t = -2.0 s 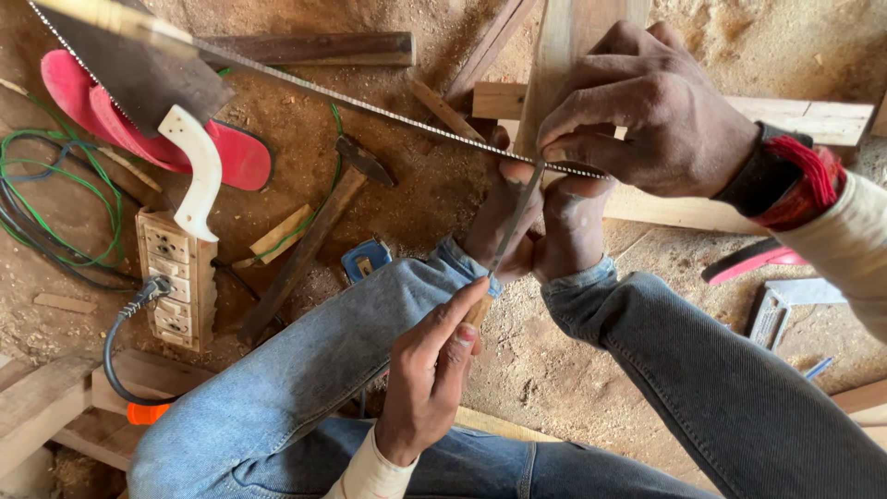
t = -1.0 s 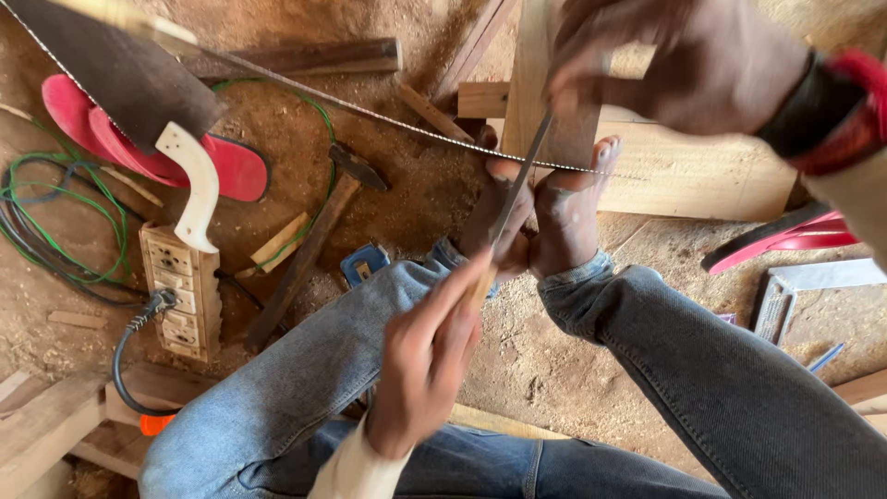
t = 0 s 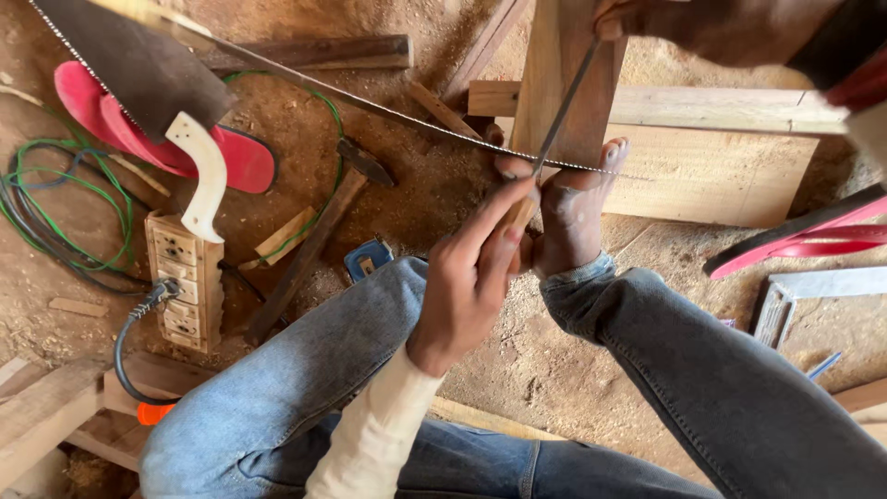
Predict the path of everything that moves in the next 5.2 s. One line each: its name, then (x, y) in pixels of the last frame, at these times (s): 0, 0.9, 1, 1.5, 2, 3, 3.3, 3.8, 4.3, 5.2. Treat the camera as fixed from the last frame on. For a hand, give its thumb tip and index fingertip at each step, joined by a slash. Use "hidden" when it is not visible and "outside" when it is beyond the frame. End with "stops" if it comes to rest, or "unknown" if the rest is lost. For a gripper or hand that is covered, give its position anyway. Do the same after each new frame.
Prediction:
metal file with wooden handle: (546, 147) (517, 212) (545, 159) (536, 162) (517, 214) (494, 238) (537, 157) (546, 150) (530, 168) (492, 214)
left hand: (501, 244)/(513, 200) (481, 292)/(492, 249) (502, 252)/(514, 212) (492, 252)/(503, 211) (478, 289)/(490, 246) (458, 309)/(470, 259) (498, 245)/(507, 204) (501, 236)/(512, 195) (491, 254)/(502, 215) (462, 282)/(477, 237)
right hand: (496, 226)/(536, 164) (572, 134)/(569, 112) (571, 130)/(571, 86) (488, 184)/(579, 97) (505, 192)/(590, 166) (520, 222)/(563, 167) (494, 178)/(512, 101) (612, 58)/(615, 29) (588, 82)/(585, 67) (550, 118)/(555, 108)

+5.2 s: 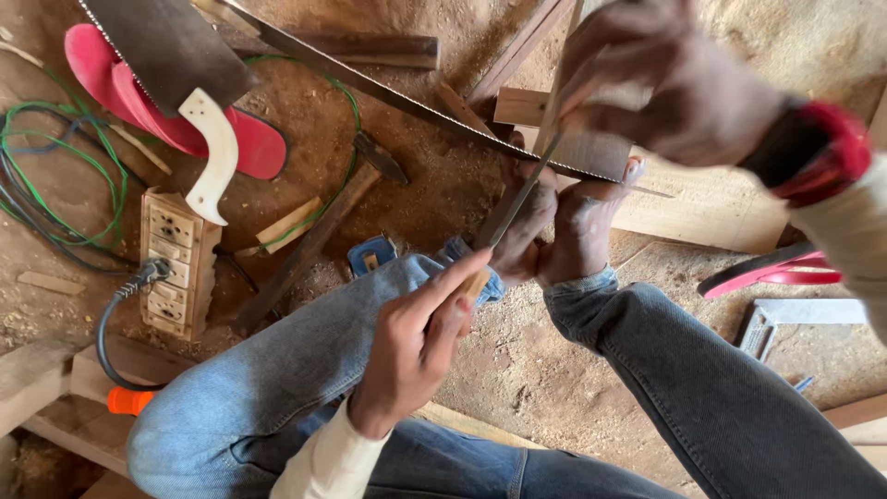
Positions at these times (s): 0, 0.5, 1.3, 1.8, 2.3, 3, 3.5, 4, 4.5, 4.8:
metal file with wooden handle: (507, 219) (521, 186) (531, 213) (525, 236) (530, 225) (564, 182) (543, 210) (543, 212) (532, 235) (563, 183)
left hand: (472, 283)/(491, 240) (480, 268)/(495, 226) (494, 285)/(507, 243) (485, 303)/(500, 259) (489, 301)/(504, 255) (517, 259)/(530, 222) (503, 283)/(519, 247) (506, 287)/(519, 247) (501, 305)/(515, 264) (528, 267)/(540, 223)
right hand: (572, 131)/(576, 122) (589, 99)/(590, 89) (575, 138)/(579, 133) (583, 157)/(582, 148) (605, 134)/(606, 119) (525, 165)/(570, 88) (513, 201)/(569, 178) (522, 202)/(582, 177) (505, 208)/(576, 168) (507, 200)/(567, 157)

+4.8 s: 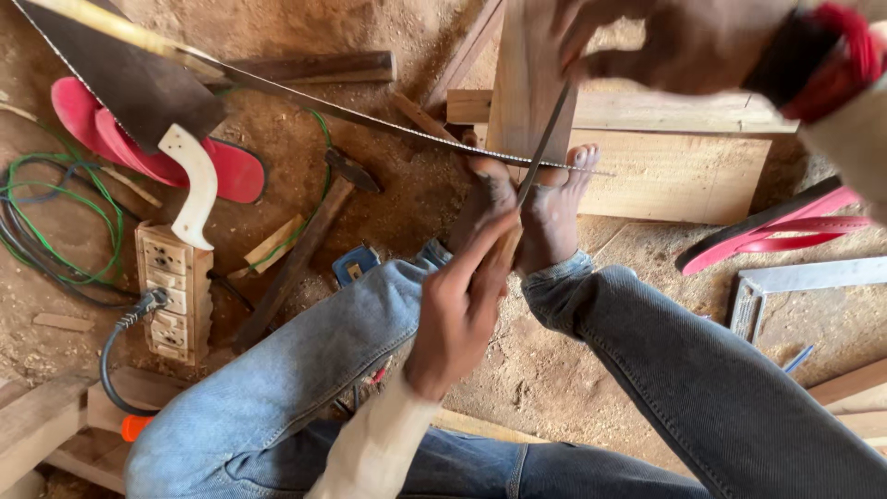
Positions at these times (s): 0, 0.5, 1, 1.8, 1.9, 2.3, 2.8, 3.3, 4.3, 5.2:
metal file with wooden handle: (529, 177) (532, 172) (537, 169) (507, 247) (522, 225) (511, 238) (519, 224) (534, 205) (569, 149) (531, 211)
left hand: (498, 262)/(505, 218) (498, 256)/(509, 218) (509, 250)/(516, 209) (487, 314)/(495, 267) (498, 294)/(505, 253) (487, 312)/(496, 264) (494, 298)/(507, 255) (506, 284)/(517, 240) (529, 242)/(541, 201) (503, 284)/(514, 244)
right hand: (486, 200)/(530, 152) (480, 190)/(547, 151) (496, 185)/(548, 139) (490, 201)/(540, 157) (489, 199)/(542, 159) (486, 196)/(526, 156) (493, 188)/(531, 146) (508, 175)/(541, 145) (485, 186)/(547, 144) (498, 189)/(544, 151)

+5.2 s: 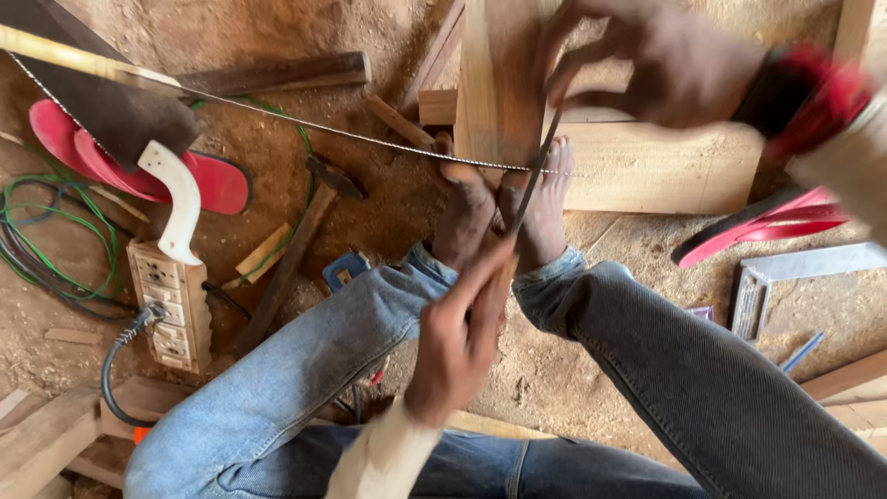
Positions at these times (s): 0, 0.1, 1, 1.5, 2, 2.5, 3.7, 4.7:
metal file with wooden handle: (524, 205) (539, 166) (362, 101) (393, 52) (316, 55) (312, 59) (480, 239) (484, 198)
long hand saw with wooden handle: (252, 108) (252, 108) (235, 101) (221, 121) (183, 130) (188, 117) (208, 106) (208, 106)
left hand: (493, 285)/(503, 244) (504, 257)/(511, 220) (407, 165)/(366, 137) (420, 124)/(376, 85) (362, 120)/(308, 87) (363, 121)/(306, 86) (455, 322)/(462, 271) (454, 285)/(464, 237)
right hand: (492, 182)/(537, 140) (498, 176)/(545, 135) (526, 168)/(526, 136) (576, 148)/(572, 139) (530, 150)/(515, 136) (539, 148)/(518, 137) (518, 167)/(532, 123) (488, 201)/(518, 154)

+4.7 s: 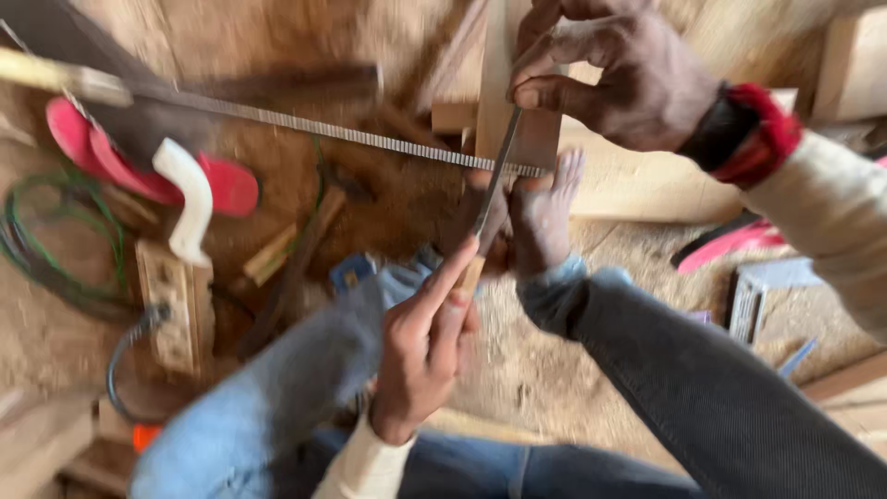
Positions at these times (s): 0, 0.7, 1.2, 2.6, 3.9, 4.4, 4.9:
metal file with wooden handle: (488, 205) (483, 247) (489, 246) (526, 159) (495, 247) (495, 243) (497, 236)
left hand: (460, 287)/(470, 241) (459, 318)/(472, 271) (464, 318)/(476, 268) (491, 250)/(500, 206) (465, 323)/(480, 275) (470, 313)/(482, 263) (476, 318)/(487, 268)
right hand: (491, 210)/(521, 164) (473, 191)/(520, 140) (468, 201)/(526, 143) (484, 209)/(507, 160) (486, 196)/(541, 159) (501, 207)/(539, 154) (498, 200)/(521, 153)

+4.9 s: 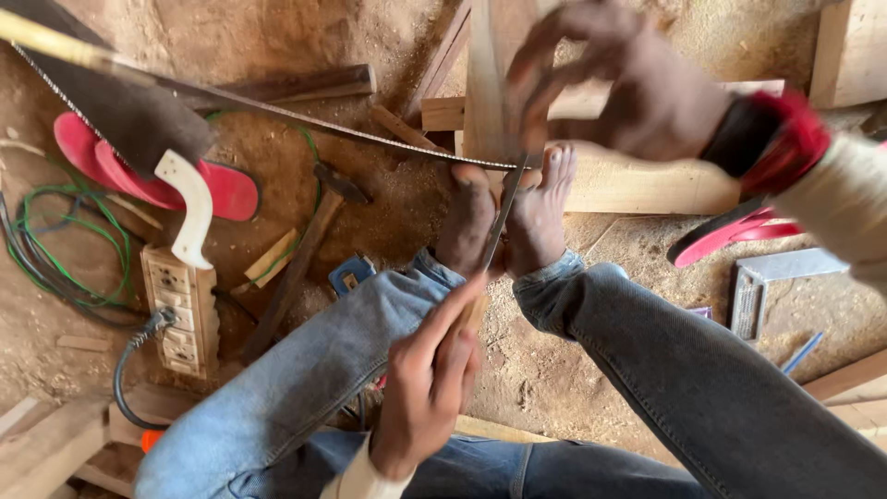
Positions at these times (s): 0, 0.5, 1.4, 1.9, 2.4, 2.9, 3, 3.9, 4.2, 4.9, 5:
metal file with wooden handle: (495, 236) (498, 222) (519, 166) (517, 168) (515, 172) (512, 175) (516, 161) (490, 198) (478, 208) (481, 230) (501, 175)
left hand: (473, 318)/(483, 268) (475, 303)/(487, 255) (493, 257)/(500, 217) (490, 255)/(497, 215) (489, 255)/(497, 215) (483, 260)/(491, 218) (485, 250)/(493, 207) (466, 269)/(476, 229) (450, 287)/(460, 242) (459, 293)/(469, 249) (477, 249)/(485, 207)
right hand: (497, 200)/(518, 152) (492, 199)/(523, 151) (481, 201)/(531, 150) (487, 208)/(520, 153) (485, 197)/(508, 154) (484, 216)/(534, 157) (491, 211)/(535, 157) (502, 205)/(534, 157) (487, 210)/(541, 163) stops

